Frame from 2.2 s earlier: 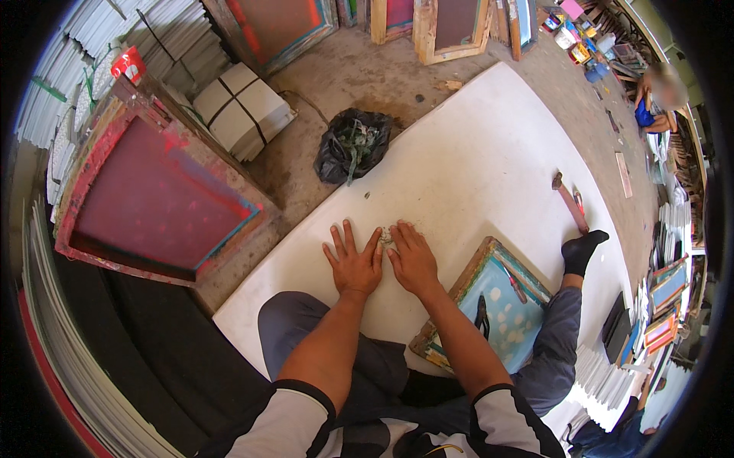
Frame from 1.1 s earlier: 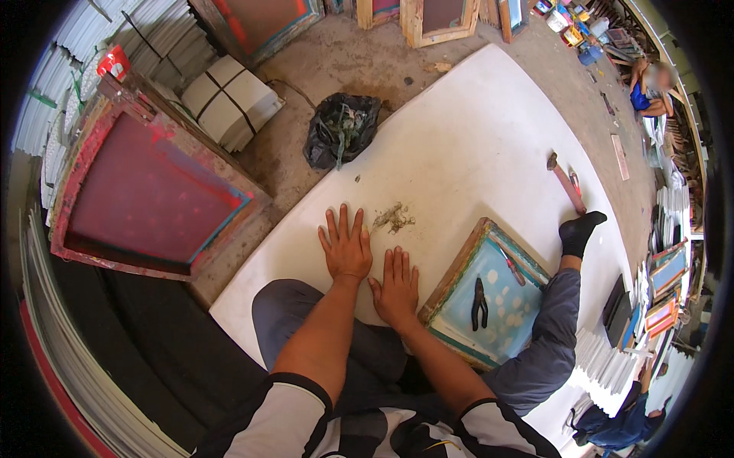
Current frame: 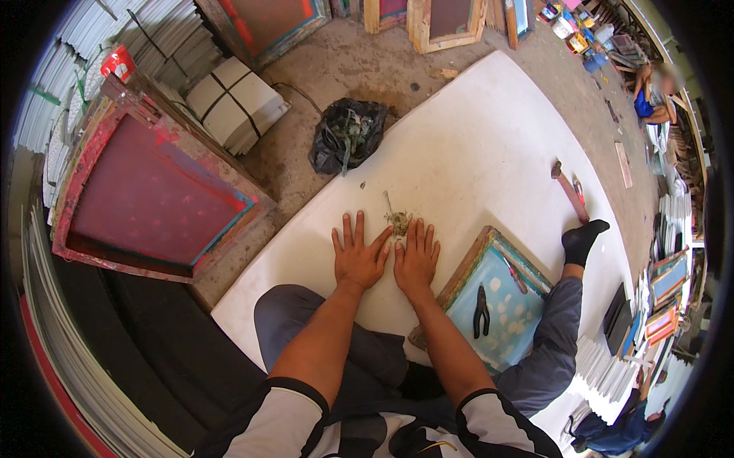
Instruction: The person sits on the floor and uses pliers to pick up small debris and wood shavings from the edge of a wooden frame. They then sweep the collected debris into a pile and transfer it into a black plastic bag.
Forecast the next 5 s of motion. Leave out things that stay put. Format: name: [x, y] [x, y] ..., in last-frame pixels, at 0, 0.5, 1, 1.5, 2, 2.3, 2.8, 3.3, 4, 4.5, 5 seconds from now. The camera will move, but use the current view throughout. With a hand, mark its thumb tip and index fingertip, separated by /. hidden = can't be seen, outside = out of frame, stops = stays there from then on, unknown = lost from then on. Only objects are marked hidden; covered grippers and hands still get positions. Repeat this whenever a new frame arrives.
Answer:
pile of debris and wood shavings: [398, 222] [398, 221] [396, 220] [397, 218] [403, 226] [414, 209] [400, 231] [400, 231] [399, 223] stops
left hand: [387, 247]/[389, 225] [383, 243]/[382, 219] [379, 240]/[369, 218] stops
right hand: [397, 246]/[418, 223] [391, 232]/[415, 214] [385, 218]/[407, 206] [395, 221]/[403, 213] [407, 217]/[410, 216] [415, 193]/[413, 197] [360, 130]/[360, 129] [359, 137]/[353, 133] [374, 208]/[366, 191] [400, 236]/[413, 213] [384, 257]/[397, 232]

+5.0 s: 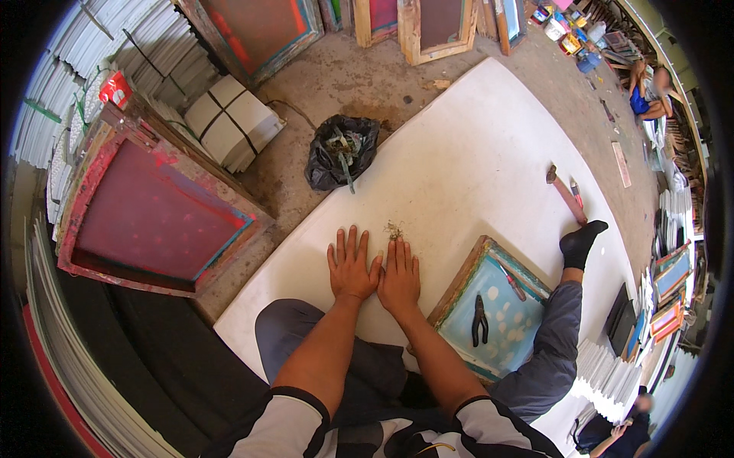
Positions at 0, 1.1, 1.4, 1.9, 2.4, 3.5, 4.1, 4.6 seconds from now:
right hand: [380, 269]/[393, 245] [403, 241]/[406, 223] [385, 235]/[386, 218] [397, 245]/[406, 228] [397, 243]/[392, 222] [403, 207]/[405, 206] [347, 148]/[350, 148] [386, 207]/[380, 192]

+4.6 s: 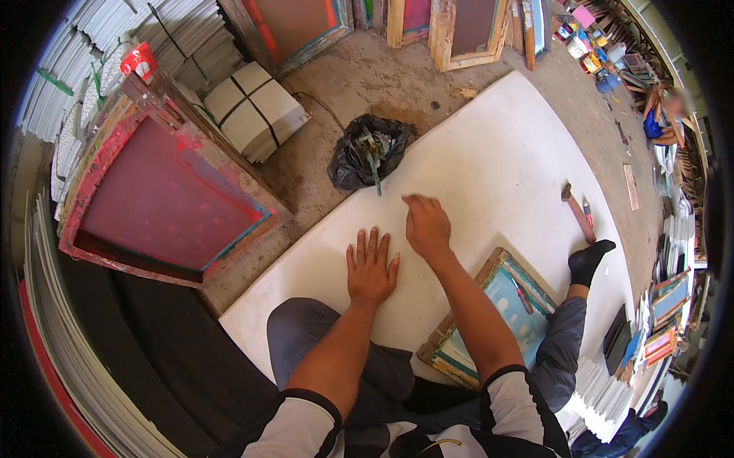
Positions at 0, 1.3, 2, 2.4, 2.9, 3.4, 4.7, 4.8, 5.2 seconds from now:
left hand: [395, 259]/[385, 235] [397, 259]/[382, 234] [398, 259]/[382, 233] [401, 260]/[383, 234] [402, 261]/[384, 235] [401, 260]/[384, 233] [344, 194]/[351, 197] [327, 189]/[336, 192] [302, 216]/[311, 214]
right hand: [407, 212]/[403, 196] [410, 238]/[421, 233] [414, 230]/[418, 234] [429, 208]/[431, 212] [381, 148]/[385, 149] [422, 230]/[422, 218] [412, 177]/[419, 175] [396, 153]/[401, 149] [327, 191]/[322, 186]

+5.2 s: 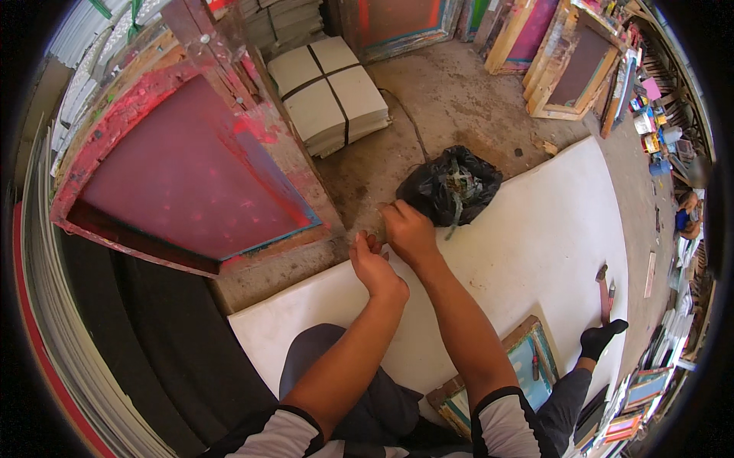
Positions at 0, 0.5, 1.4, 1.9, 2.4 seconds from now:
left hand: [358, 235]/[365, 231] [356, 237]/[369, 231] [342, 237]/[360, 228] stops
right hand: [391, 213]/[388, 205] [384, 204]/[380, 198] [431, 195]/[433, 190] [415, 212]/[415, 205] [388, 228]/[387, 221]

